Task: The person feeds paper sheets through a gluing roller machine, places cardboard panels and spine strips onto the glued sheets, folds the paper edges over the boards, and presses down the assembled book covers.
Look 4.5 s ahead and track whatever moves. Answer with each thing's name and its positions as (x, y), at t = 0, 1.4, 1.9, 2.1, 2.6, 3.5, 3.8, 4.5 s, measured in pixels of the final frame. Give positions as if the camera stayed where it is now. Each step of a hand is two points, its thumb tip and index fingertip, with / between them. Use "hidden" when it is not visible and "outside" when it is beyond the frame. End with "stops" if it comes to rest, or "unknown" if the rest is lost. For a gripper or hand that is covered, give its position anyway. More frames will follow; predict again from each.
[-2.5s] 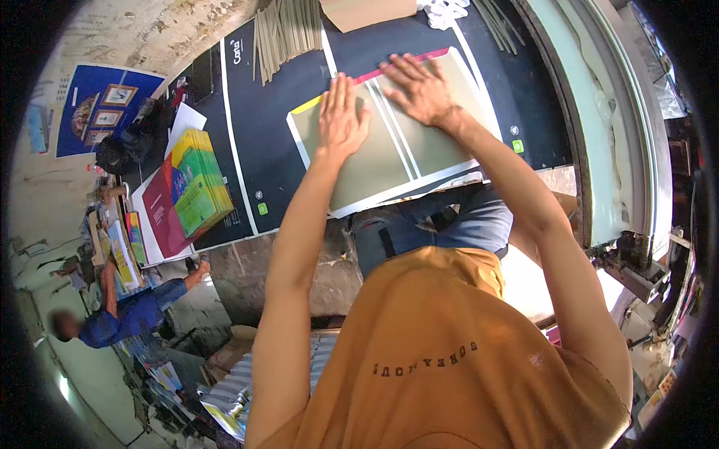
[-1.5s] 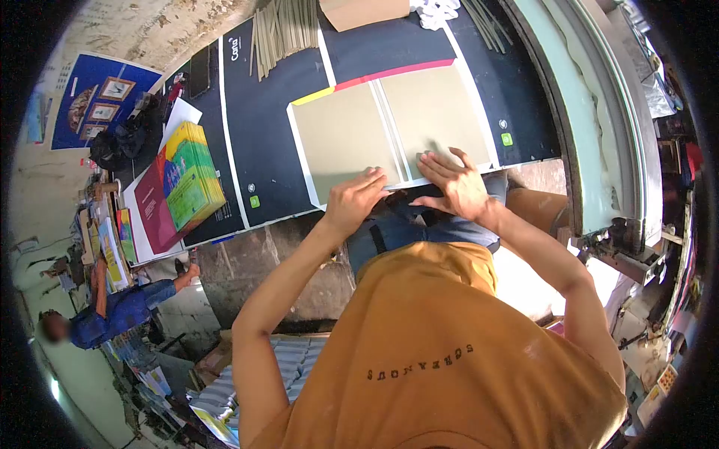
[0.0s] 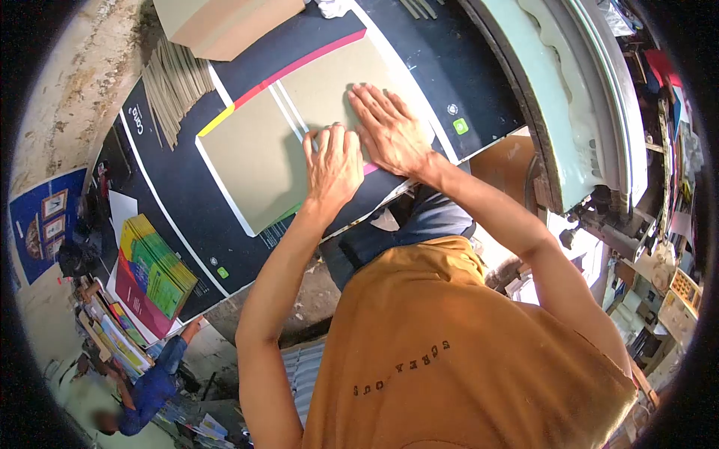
maroon and multicolored hardback book cover: (306, 135) (299, 132) (301, 135) (299, 137) (298, 138) (312, 184) (309, 183) (313, 173)
left hand: (358, 145)/(350, 138) (265, 183)/(254, 168) (381, 219)/(328, 185) (378, 219)/(326, 183) (325, 140)/(300, 119) (263, 193)/(222, 213) (267, 192)/(221, 207) (228, 199)/(207, 202)
right hand: (363, 128)/(357, 95) (349, 130)/(349, 86) (352, 114)/(348, 87) (335, 112)/(332, 82) (318, 110)/(316, 80) (244, 142)/(252, 78) (245, 147)/(239, 85) (253, 137)/(237, 117)

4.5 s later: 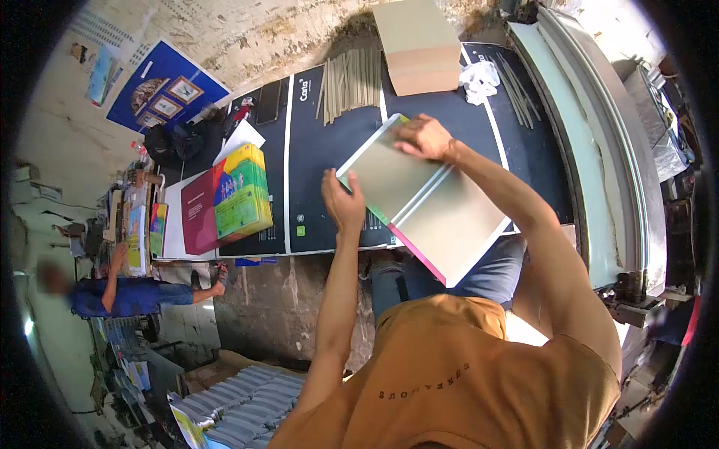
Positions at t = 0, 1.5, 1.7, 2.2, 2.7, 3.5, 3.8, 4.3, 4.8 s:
left hand: (356, 175)/(336, 169) (334, 179)/(347, 168) (335, 179)/(347, 169) (398, 155)/(371, 145) (409, 157)/(382, 142) (389, 151)/(367, 135) (395, 155)/(368, 130) stops
right hand: (399, 146)/(393, 130) (397, 141)/(403, 114) (397, 141)/(403, 115) (398, 143)/(401, 108) (404, 143)/(394, 129) (406, 129)/(406, 109) (405, 131)/(403, 110) (402, 134)/(392, 117) (398, 134)/(406, 115)

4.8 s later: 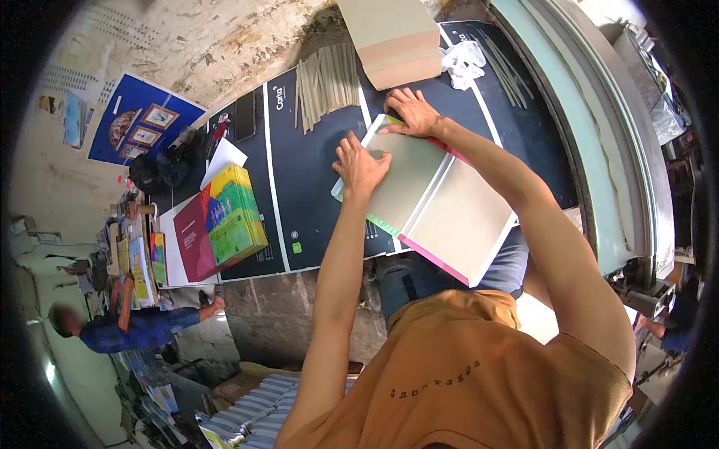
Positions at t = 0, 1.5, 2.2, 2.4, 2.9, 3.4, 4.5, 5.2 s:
left hand: (385, 156)/(349, 135) (390, 158)/(369, 145) (385, 179)/(351, 169) (383, 180)/(352, 170) (349, 210)/(340, 190) (390, 176)/(354, 160) (396, 166)/(362, 150) (384, 152)/(369, 151)
right hand: (384, 134)/(390, 111) (387, 146)/(378, 126) (387, 146)/(377, 123) (385, 148)/(376, 123) (384, 149)/(377, 123) (385, 153)/(373, 125) (385, 148)/(380, 120) (432, 248)/(448, 210)

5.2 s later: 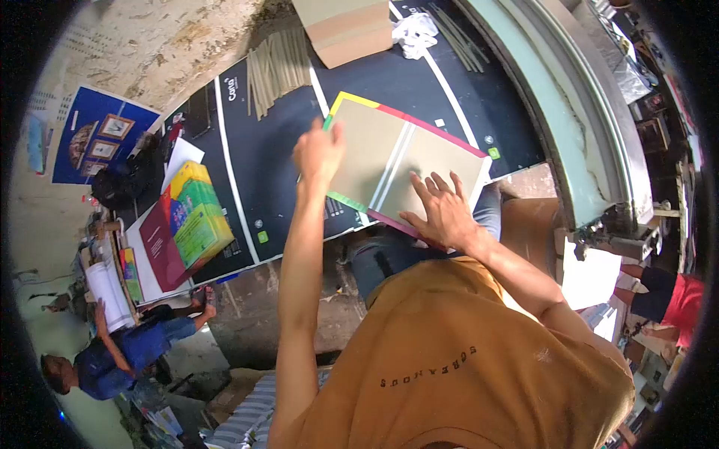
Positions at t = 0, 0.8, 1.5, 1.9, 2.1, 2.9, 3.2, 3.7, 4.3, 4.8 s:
maroon and multicolored hardback book cover: (393, 166) (368, 178) (369, 175) (375, 176) (375, 177) (382, 176) (393, 178) (394, 180) stops
left hand: (341, 125)/(325, 127) (331, 197)/(310, 193) (335, 145)/(295, 128) (297, 127)/(292, 126) (297, 126)/(293, 127) (300, 132)/(295, 131) (295, 141)/(294, 140) (296, 146)/(308, 138) (369, 112)/(346, 109) (371, 124)/(360, 112)
right hand: (402, 215)/(413, 175) (358, 158)/(364, 117) (364, 125)/(386, 87) (386, 105)/(394, 88) (386, 104)/(392, 87) (380, 102)/(390, 84) (376, 107)/(389, 84) (374, 113)/(390, 84) (377, 114)/(389, 69) (368, 118)/(369, 88)

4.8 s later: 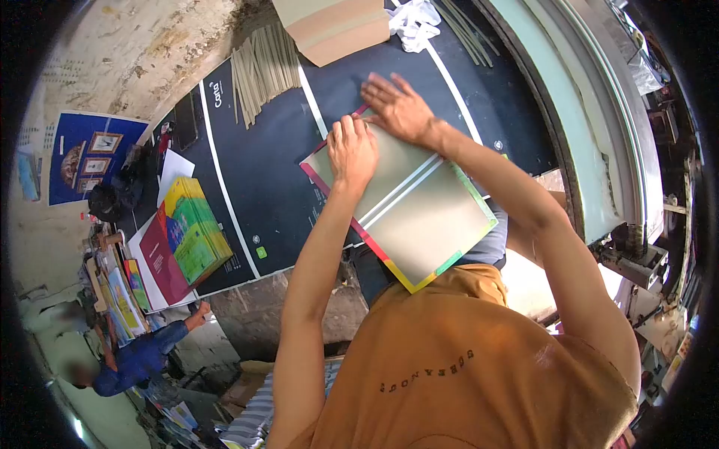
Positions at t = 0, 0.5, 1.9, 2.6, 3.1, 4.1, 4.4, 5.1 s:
maroon and multicolored hardback book cover: (401, 191) (399, 193) (393, 200) (396, 196) (404, 190) (365, 159) (369, 168) (369, 165)
left hand: (369, 131)/(356, 117) (361, 146)/(335, 126) (358, 142)/(334, 115) (326, 107)/(303, 91) (324, 111)/(303, 97) (264, 221)/(265, 202) (342, 191)/(317, 174) (344, 190)/(322, 173)
right hand: (366, 124)/(366, 89) (369, 123)/(366, 90) (365, 140)/(362, 111) (368, 123)/(384, 87) (469, 202)/(493, 177) (485, 168)/(477, 159) (397, 231)/(396, 195) (325, 148)/(336, 115)

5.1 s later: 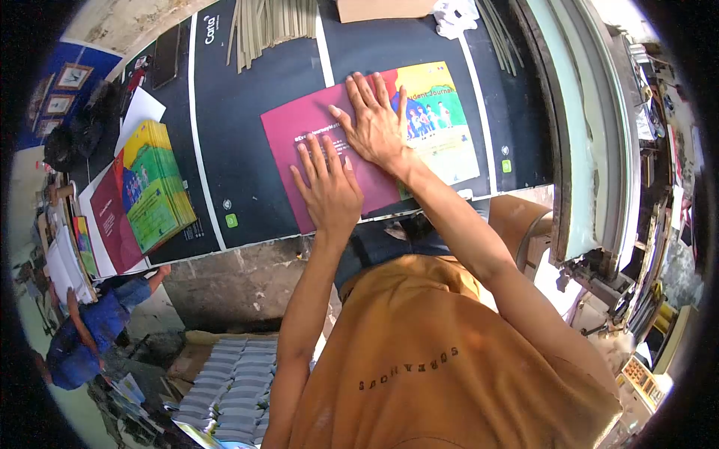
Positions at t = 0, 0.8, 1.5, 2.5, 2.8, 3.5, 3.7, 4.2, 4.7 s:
maroon and multicolored hardback book cover: (380, 140) (388, 144) (398, 145) (398, 148) (393, 148) (343, 177) (269, 176) (164, 191) (68, 204)
right hand: (333, 111)/(352, 78) (380, 243)/(395, 202) (384, 241)/(400, 200) (482, 187)/(484, 176) (491, 165)/(487, 162) (456, 177)/(462, 185) (393, 167)/(410, 171) (231, 171)/(267, 169) (101, 165)/(115, 154)

